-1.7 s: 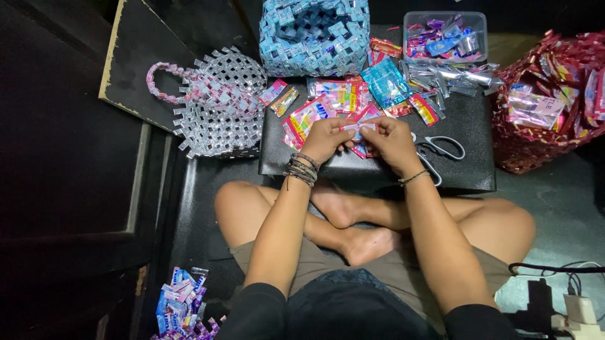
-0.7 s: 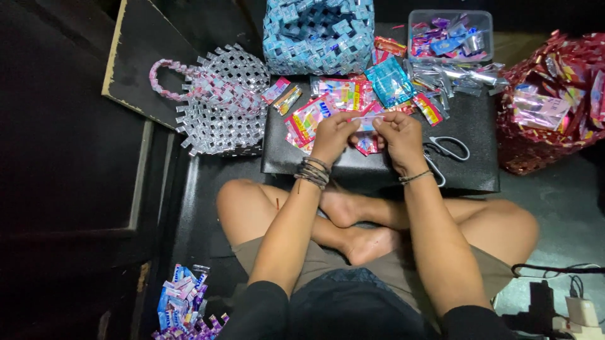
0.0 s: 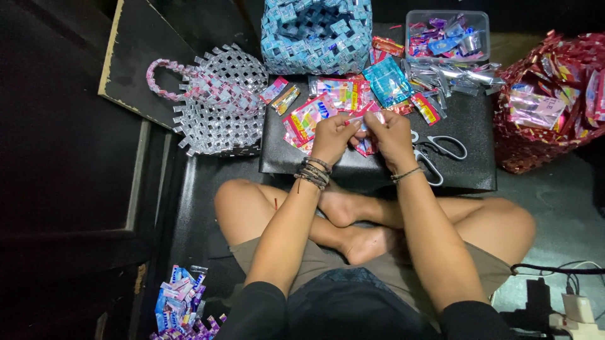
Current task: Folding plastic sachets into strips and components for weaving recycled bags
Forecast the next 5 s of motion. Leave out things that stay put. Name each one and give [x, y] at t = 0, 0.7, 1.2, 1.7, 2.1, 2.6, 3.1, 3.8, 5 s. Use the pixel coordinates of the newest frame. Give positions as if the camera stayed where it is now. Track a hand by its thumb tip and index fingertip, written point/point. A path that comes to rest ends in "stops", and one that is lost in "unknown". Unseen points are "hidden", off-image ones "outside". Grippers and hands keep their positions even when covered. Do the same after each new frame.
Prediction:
pink plastic detergent sachet: [365, 122] [365, 123] [362, 123] [362, 123] [362, 122] [362, 125] [362, 122] [358, 126] [350, 123]
left hand: [358, 123]/[358, 122] [363, 126]/[358, 123] [353, 121]/[355, 121] [355, 125]/[355, 123] [354, 124]/[355, 123] [359, 127]/[357, 126] [351, 119]/[350, 123] [347, 121]/[346, 116] [348, 121]/[346, 124]
right hand: [369, 115]/[370, 123] [367, 121]/[374, 125] [375, 116]/[375, 123] [378, 114]/[374, 120] [363, 114]/[369, 116] [368, 119]/[373, 122] [387, 109]/[369, 112] [366, 143]/[360, 122] [356, 120]/[358, 127]

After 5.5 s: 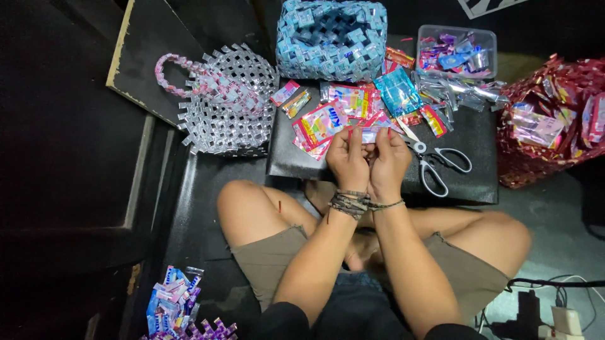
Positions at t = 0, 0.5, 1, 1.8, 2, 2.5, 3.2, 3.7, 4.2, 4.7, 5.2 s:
pink plastic detergent sachet: [369, 135] [375, 144] [396, 152] [394, 162] [398, 158] [385, 158] [371, 148] [365, 120] [367, 119] [368, 118] [373, 121]
left hand: [356, 130]/[360, 135] [365, 136]/[366, 140] [393, 147]/[390, 152] [370, 154]/[382, 158] [375, 152]/[387, 154] [368, 141]/[377, 142] [348, 137]/[367, 137] [351, 113]/[355, 118] [354, 129]/[355, 111] [364, 124]/[359, 132] [369, 126]/[362, 131]
right hand: [385, 130]/[379, 137] [399, 135]/[386, 145] [425, 147]/[404, 157] [430, 152]/[399, 163] [428, 149]/[398, 159] [411, 144]/[387, 171] [387, 134]/[375, 148] [378, 132]/[376, 120] [383, 132]/[384, 120] [398, 116]/[383, 136] [427, 172]/[435, 155]

